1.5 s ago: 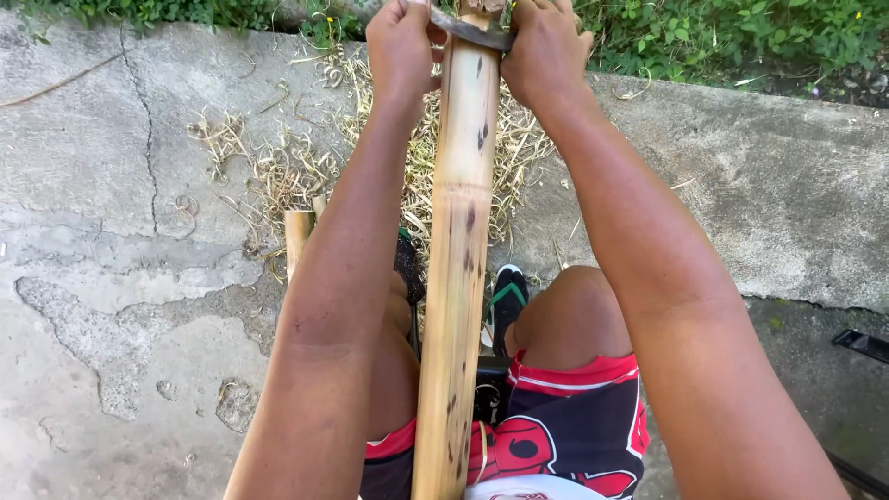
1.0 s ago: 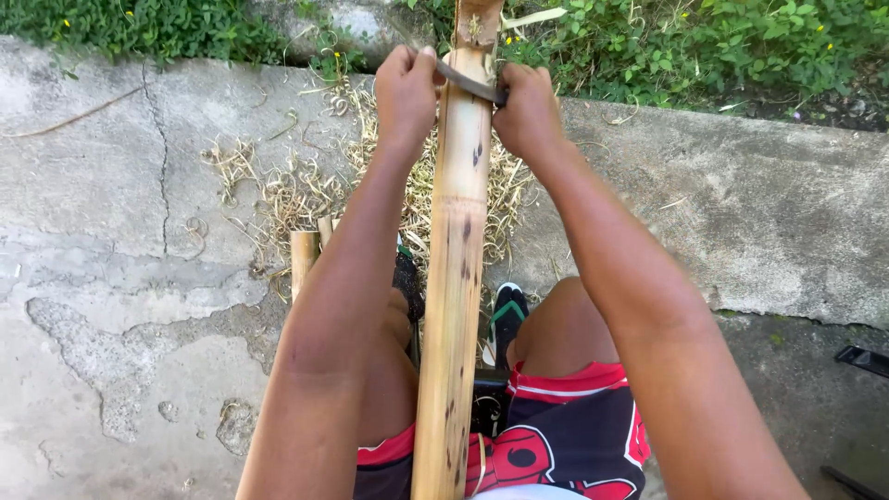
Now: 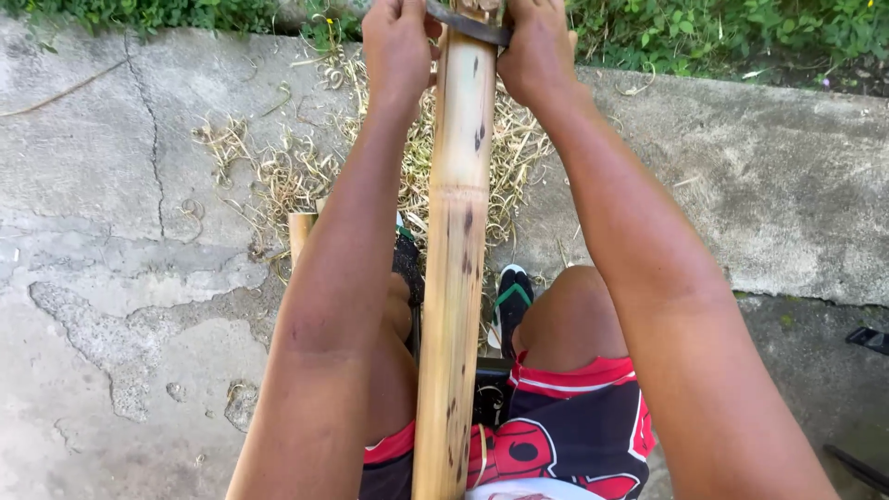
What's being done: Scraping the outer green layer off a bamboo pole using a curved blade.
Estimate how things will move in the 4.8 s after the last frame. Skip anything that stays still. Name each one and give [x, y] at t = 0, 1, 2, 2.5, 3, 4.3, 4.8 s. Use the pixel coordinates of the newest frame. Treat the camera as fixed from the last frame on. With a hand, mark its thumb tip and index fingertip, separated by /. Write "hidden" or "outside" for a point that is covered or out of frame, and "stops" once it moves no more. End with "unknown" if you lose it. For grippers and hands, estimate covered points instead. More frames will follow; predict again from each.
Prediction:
curved metal blade: [474, 28] [469, 54] [471, 34] outside [469, 24] [488, 12] [472, 52]
left hand: outside/[430, 17] [448, 76]/[429, 73] [425, 16]/[431, 25] outside outside/[428, 14] outside/[439, 7] [486, 140]/[449, 99]
right hand: [508, 47]/[508, 23] [524, 75]/[519, 46] [523, 46]/[524, 30] [520, 17]/[523, 1] [519, 48]/[515, 30] [515, 41]/[511, 26] [516, 76]/[516, 50]

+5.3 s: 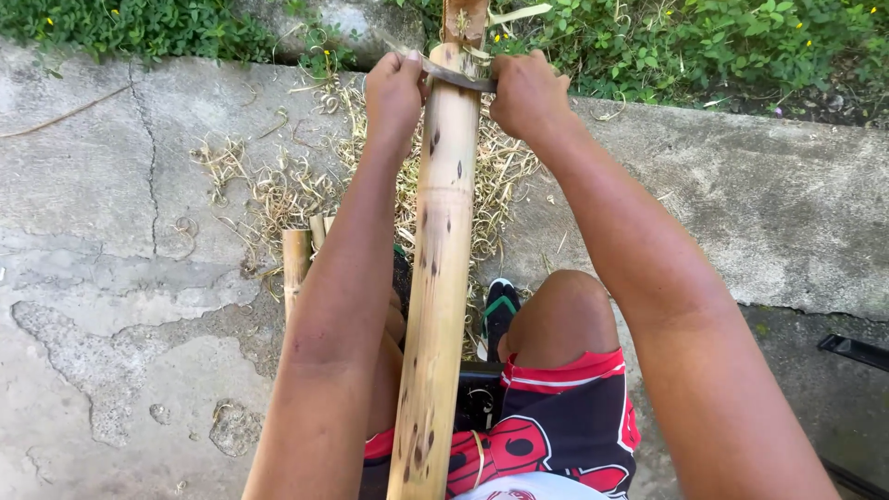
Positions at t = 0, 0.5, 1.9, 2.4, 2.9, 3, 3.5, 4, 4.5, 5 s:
curved metal blade: [463, 81] [459, 62] [468, 63] [466, 72] [477, 48] [468, 47] [464, 98] [468, 90] [461, 71] [459, 80]
left hand: [414, 56]/[423, 75] [413, 25]/[422, 47] [422, 22]/[432, 48] [424, 28]/[429, 53] [459, 55]/[438, 53] [490, 132]/[429, 85] [468, 175]/[452, 159] [413, 68]/[423, 89] [407, 55]/[417, 70] [409, 70]/[418, 88]
right hand: [505, 100]/[500, 89] [502, 76]/[497, 65] [503, 85]/[497, 72] [500, 92]/[496, 80] [503, 71]/[498, 63] [505, 78]/[504, 65] [518, 110]/[513, 94] [520, 102]/[512, 87] [511, 76]/[507, 69] [521, 83]/[516, 76]

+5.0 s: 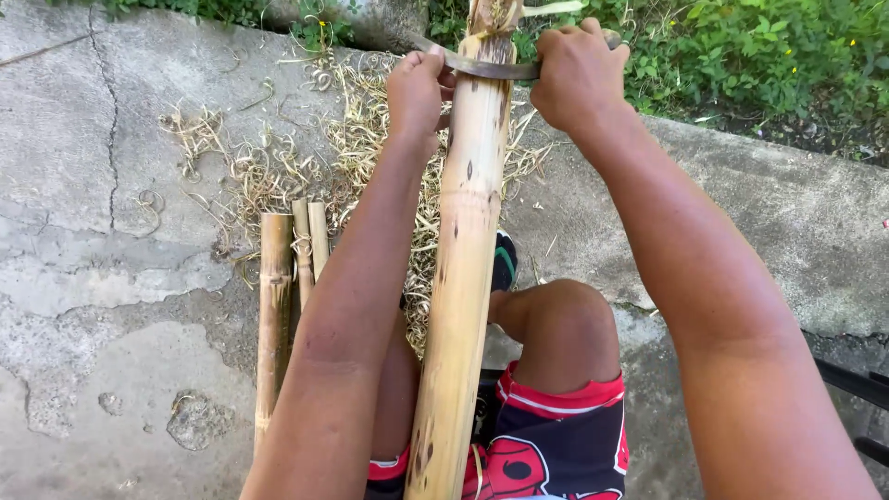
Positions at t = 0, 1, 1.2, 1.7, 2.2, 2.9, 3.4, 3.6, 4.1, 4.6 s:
curved metal blade: [490, 68] [498, 56] [503, 41] [494, 54] [494, 65] [511, 32] [496, 64] [494, 68] [494, 56] [492, 71]
left hand: [438, 51]/[446, 72] [444, 18]/[456, 40] outside/[462, 17] [437, 25]/[446, 44] [444, 19]/[446, 42] outside/[468, 31] [507, 137]/[481, 113] [483, 95]/[465, 92] [451, 14]/[455, 40] [456, 24]/[456, 51]
right hand: [554, 79]/[549, 71] [546, 73]/[541, 62] [544, 59]/[544, 50] [539, 70]/[537, 60] [529, 90]/[523, 81] [536, 63]/[527, 56] [535, 82]/[534, 66] [535, 88]/[533, 73] [531, 74]/[529, 63] [521, 100]/[516, 94]

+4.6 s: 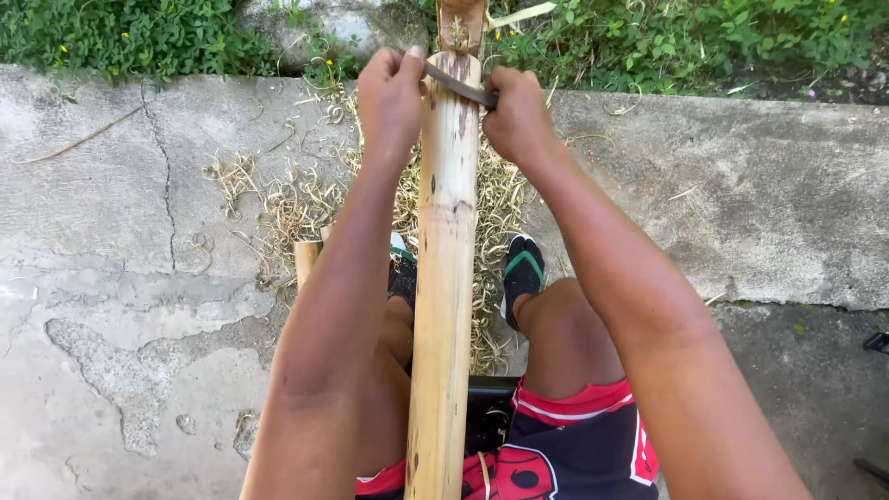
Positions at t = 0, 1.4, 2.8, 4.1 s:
curved metal blade: [460, 86] [464, 66] [453, 58] [460, 51]
left hand: [413, 49]/[418, 74] [412, 34]/[420, 62] [395, 39]/[406, 62] [429, 46]/[416, 52]
right hand: [499, 108]/[492, 103] [503, 78]/[497, 72] [507, 66]/[501, 56] [481, 60]/[503, 83]

